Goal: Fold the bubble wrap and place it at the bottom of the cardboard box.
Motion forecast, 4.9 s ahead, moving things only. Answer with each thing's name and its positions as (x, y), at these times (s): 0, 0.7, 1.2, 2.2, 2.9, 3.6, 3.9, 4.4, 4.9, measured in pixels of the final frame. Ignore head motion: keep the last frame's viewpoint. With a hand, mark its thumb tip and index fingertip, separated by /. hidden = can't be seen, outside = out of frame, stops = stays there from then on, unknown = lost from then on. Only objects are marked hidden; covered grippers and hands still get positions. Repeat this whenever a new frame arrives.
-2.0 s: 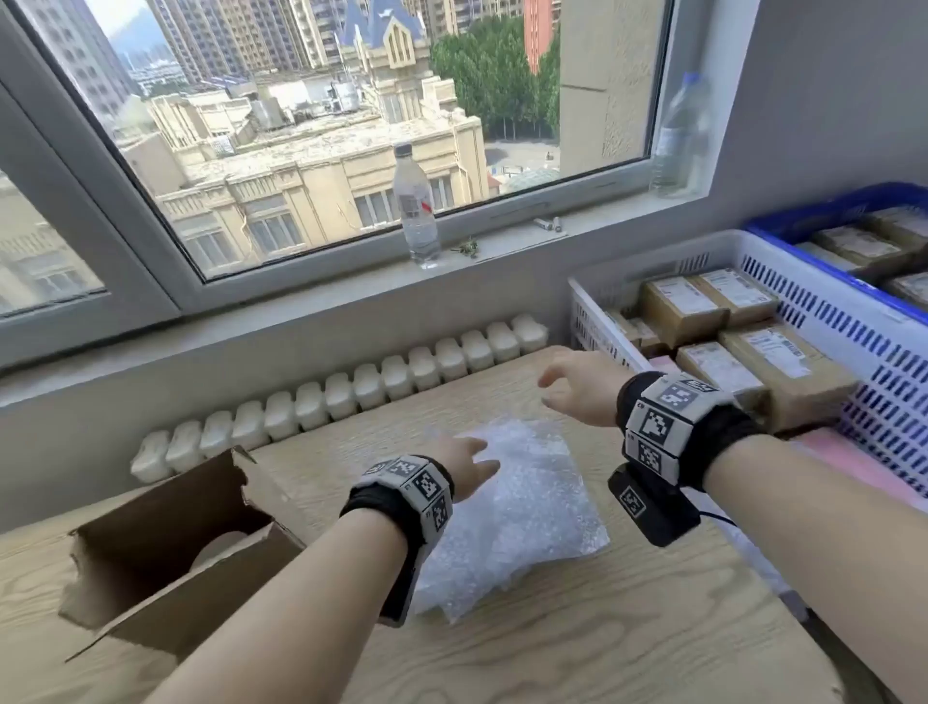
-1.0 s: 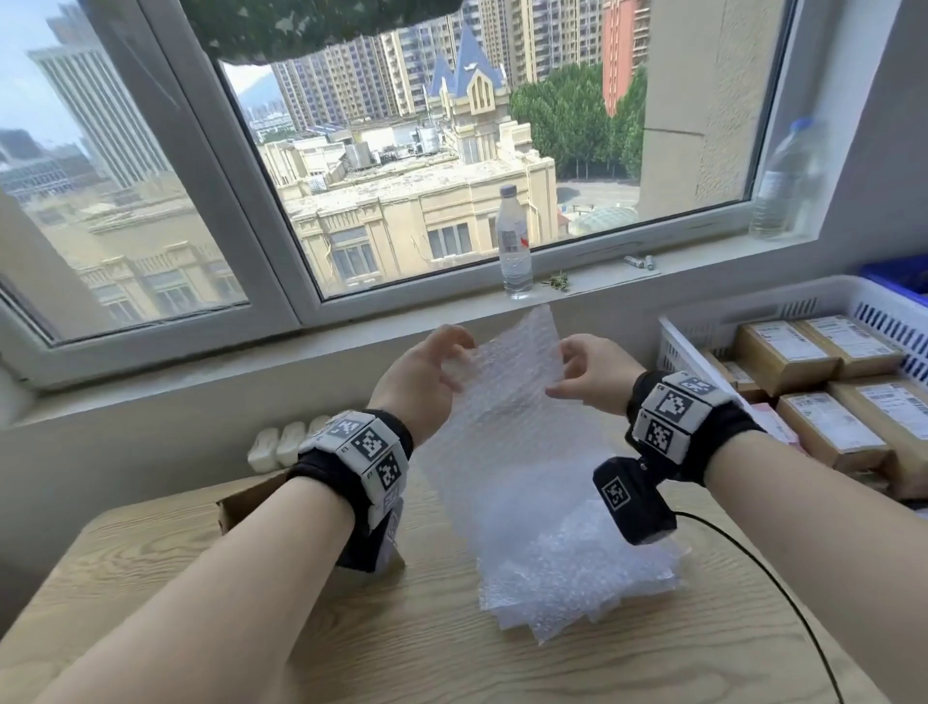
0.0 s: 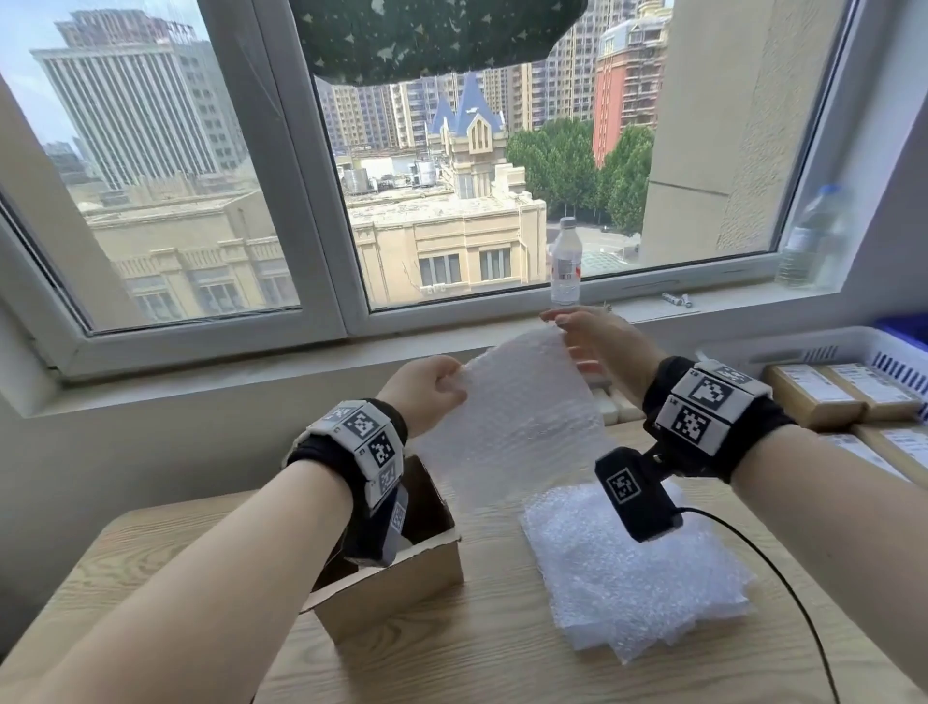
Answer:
bubble wrap sheet: (515, 414) (481, 375) (475, 371) (458, 403) (459, 415) (402, 444) (367, 435) (323, 475) (370, 492)
left hand: (462, 389)/(461, 369) (438, 398)/(429, 379) (408, 378)/(413, 378) (411, 398)/(406, 357) (429, 396)/(395, 357) (377, 421)/(353, 392) (364, 450)/(350, 441) (308, 452)/(322, 446) (330, 463)/(346, 476)
right hand: (544, 321)/(530, 331) (528, 358)/(527, 363) (546, 370)/(536, 359) (532, 376)/(520, 348) (481, 378)/(466, 368) (420, 417)/(428, 399) (383, 429)/(380, 393) (333, 461)/(335, 458) (369, 492)/(381, 466)

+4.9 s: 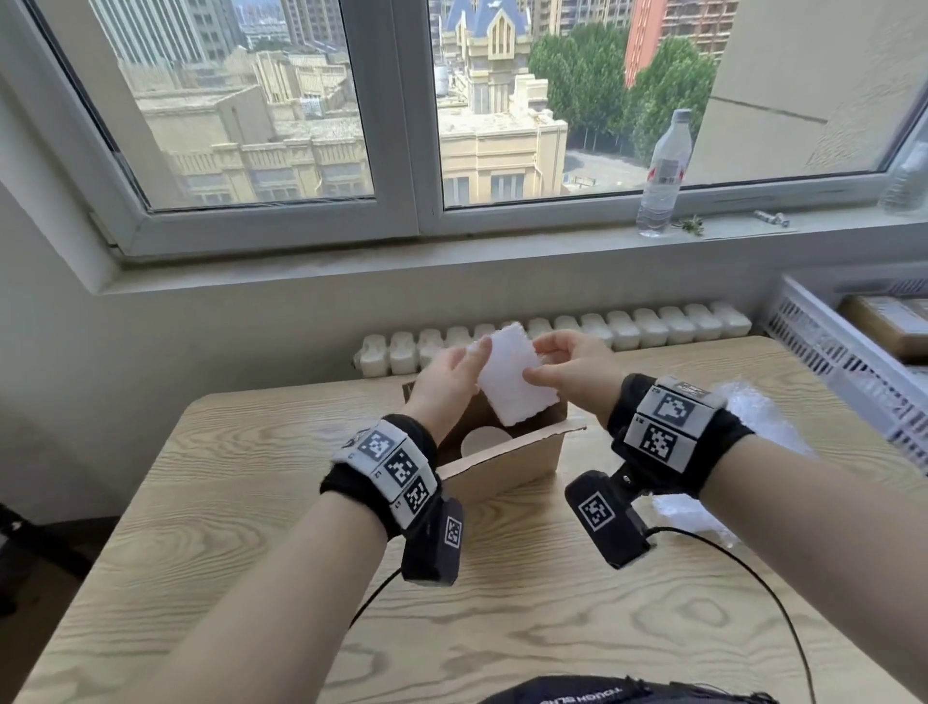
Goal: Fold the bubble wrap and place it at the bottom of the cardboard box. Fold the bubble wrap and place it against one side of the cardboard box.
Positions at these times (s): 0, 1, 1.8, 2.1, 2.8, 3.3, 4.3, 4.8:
bubble wrap sheet: (515, 373) (525, 421) (531, 442) (530, 434) (516, 424) stops
bubble wrap sheet: hidden hidden hidden hidden (730, 443) (722, 444) (521, 334) (482, 378)
left hand: (486, 338)/(488, 357) (489, 511)/(500, 500) (487, 516)/(496, 502) (486, 504)/(492, 498) (587, 473)/(607, 434) (644, 484)/(658, 452) (470, 287)/(441, 272) (392, 324)/(388, 313)
right hand: (521, 370)/(525, 349) (551, 459)/(544, 449) (531, 493)/(525, 467) (520, 473)/(527, 462) (656, 501)/(654, 486) (739, 475)/(719, 451) (586, 296)/(594, 285) (552, 310)/(545, 295)

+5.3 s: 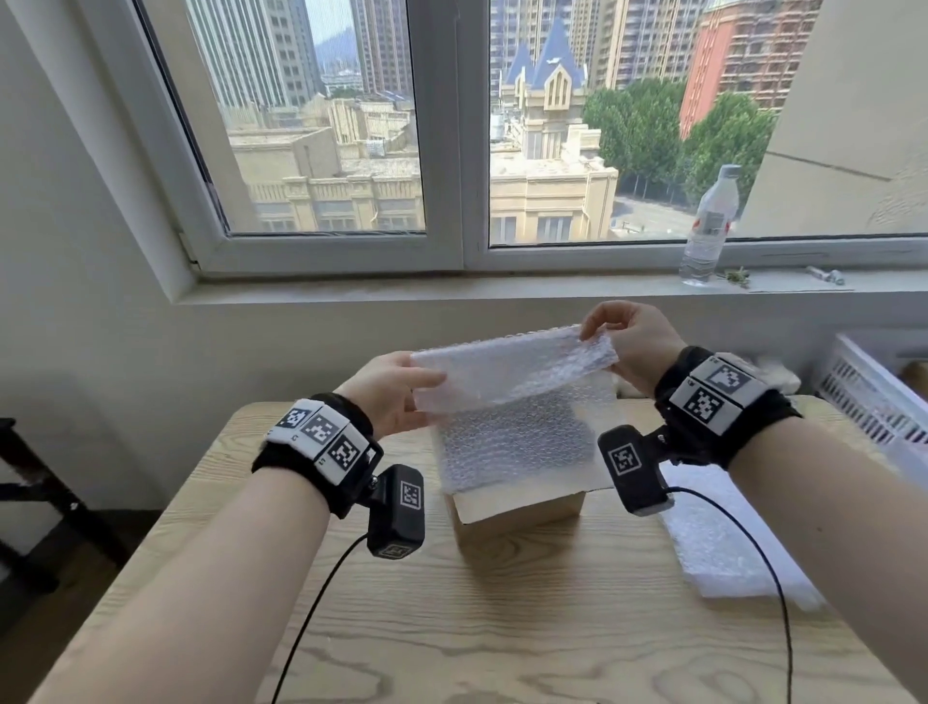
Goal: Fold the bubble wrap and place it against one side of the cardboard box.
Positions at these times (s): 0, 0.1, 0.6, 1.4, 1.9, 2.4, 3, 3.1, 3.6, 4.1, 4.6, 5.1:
bubble wrap sheet: (518, 404) (513, 400) (509, 392) (499, 396) (517, 394) (492, 396) (512, 427) (503, 413) (496, 392) (503, 410) (508, 429) (477, 472)
left hand: (449, 372)/(449, 368) (444, 374)/(443, 361) (456, 367)/(448, 366) (426, 345)/(443, 373) (485, 379)/(468, 306) (470, 374)/(474, 357) (492, 393)/(492, 383) (481, 395)/(479, 375) (485, 386)/(482, 386) (487, 390)/(485, 383) (467, 439)/(453, 425) (473, 520)/(466, 499)
right hand: (599, 352)/(572, 342) (591, 330)/(573, 318) (561, 359)/(554, 361) (582, 374)/(545, 359) (513, 394)/(510, 369) (518, 369)/(514, 354) (546, 375)/(515, 357) (531, 353)/(513, 356) (515, 395)/(504, 353) (529, 404)/(502, 382) (520, 418)/(523, 389) (478, 444)/(467, 442)

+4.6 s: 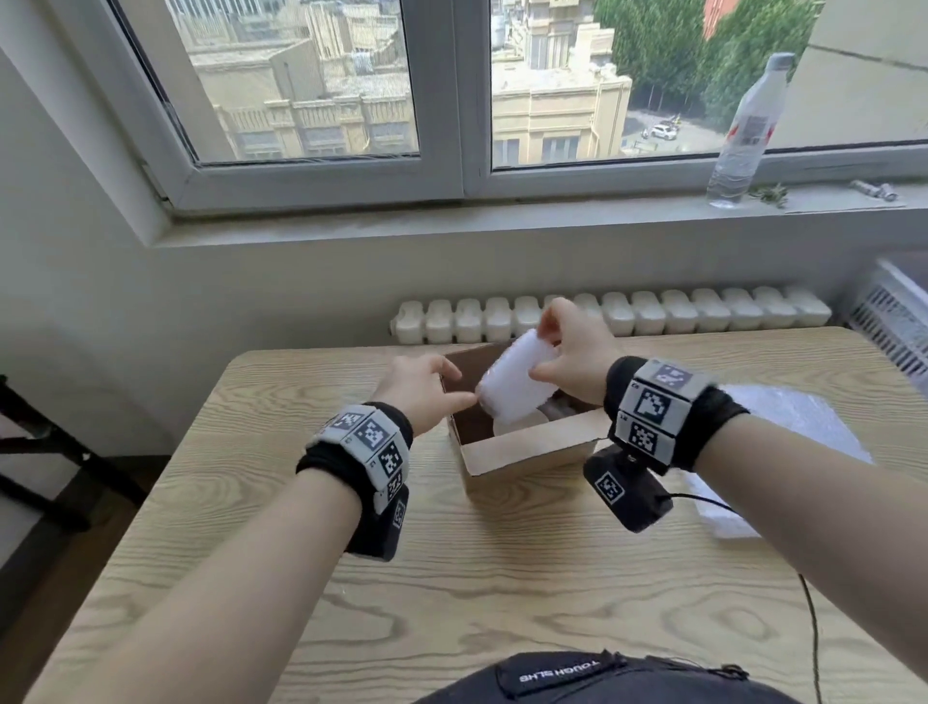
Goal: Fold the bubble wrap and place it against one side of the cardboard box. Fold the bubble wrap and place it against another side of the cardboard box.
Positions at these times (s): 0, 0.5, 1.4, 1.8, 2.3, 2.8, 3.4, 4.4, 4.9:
bubble wrap sheet: (518, 377) (485, 421) (472, 432) (473, 428) (473, 426) (473, 424) (473, 424) (473, 424) hidden
bubble wrap sheet: hidden hidden hidden hidden hidden (803, 453) (806, 449) (830, 320) (821, 303)
left hand: (474, 390)/(458, 374) (482, 472)/(474, 450) (484, 473)/(478, 463) (481, 466)/(474, 456) (497, 445)/(495, 417) (687, 492)/(697, 469) (743, 476)/(739, 455) (757, 390)/(700, 340) (761, 282)/(719, 263)
right hand: (532, 366)/(535, 334) (485, 393)/(473, 392) (488, 453)/(488, 455) (482, 441)/(485, 447) (548, 442)/(533, 423) (730, 502)/(724, 500) (791, 513)/(751, 471) (894, 351)/(872, 340) (922, 290)/outside

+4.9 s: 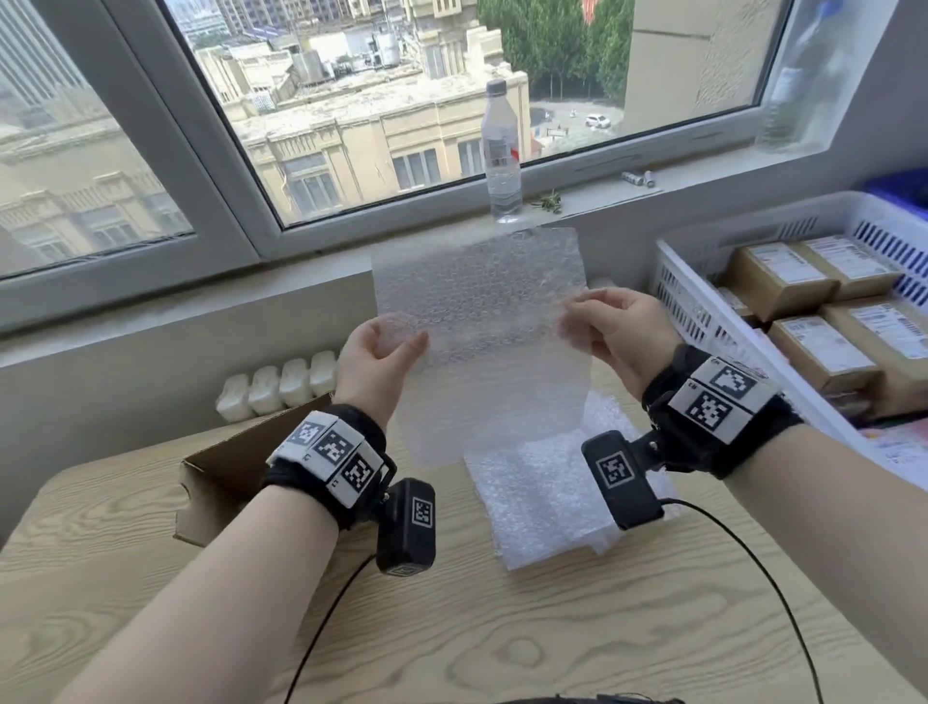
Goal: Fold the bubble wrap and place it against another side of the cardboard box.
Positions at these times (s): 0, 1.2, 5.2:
bubble wrap sheet: (486, 341) (475, 355) (276, 500)
left hand: (427, 333)/(401, 317) (411, 355)/(410, 351) (272, 492)/(287, 488)
right hand: (560, 313)/(568, 302) (542, 335)/(549, 321) (317, 456)/(321, 458)

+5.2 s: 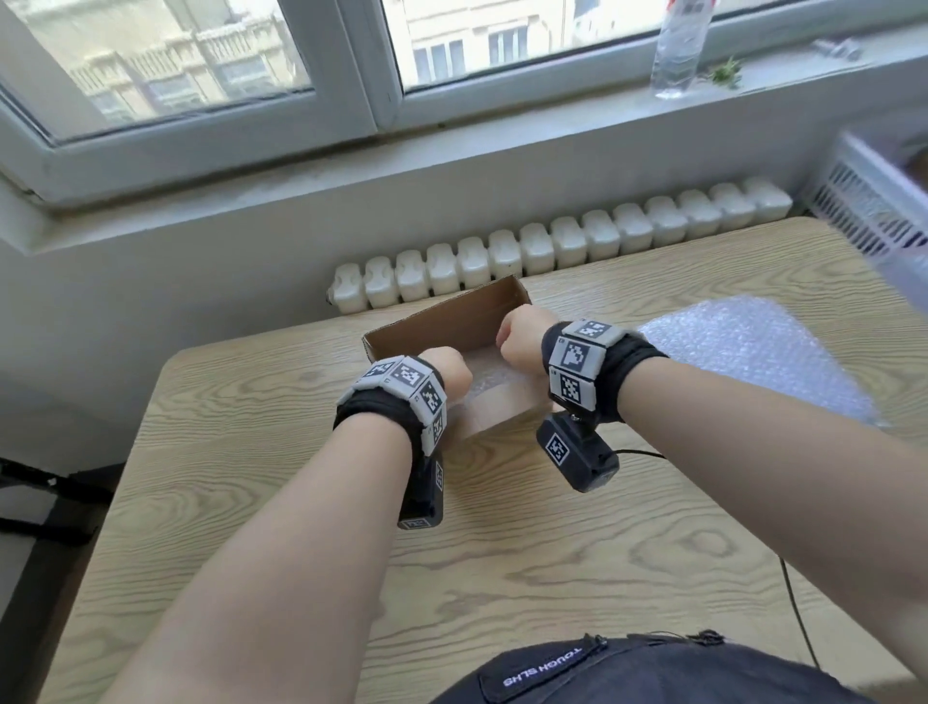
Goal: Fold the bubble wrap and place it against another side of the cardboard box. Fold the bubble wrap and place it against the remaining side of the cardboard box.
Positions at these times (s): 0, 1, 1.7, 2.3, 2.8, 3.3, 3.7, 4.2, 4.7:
bubble wrap sheet: (486, 380) (545, 374) (545, 374) hidden hidden hidden hidden hidden hidden
bubble wrap sheet: hidden (755, 373) (845, 172) (800, 240) (801, 284) (772, 265) (770, 242) (766, 257) (676, 280)
left hand: (455, 375)/(457, 375) (698, 386)/(706, 388) (755, 241)/(635, 217) (690, 198)/(712, 194) (728, 255)/(689, 238) (723, 243)/(657, 233) (687, 252)/(682, 243) (646, 209)/(679, 252) (605, 291)/(589, 260)
right hand: (512, 341)/(503, 345) (773, 441)/(765, 447) outside (890, 185)/(915, 165) (913, 184)/(883, 163) (851, 232)/(857, 213) (864, 238)/(858, 204) (863, 230)/(845, 209) (746, 255)/(719, 246)

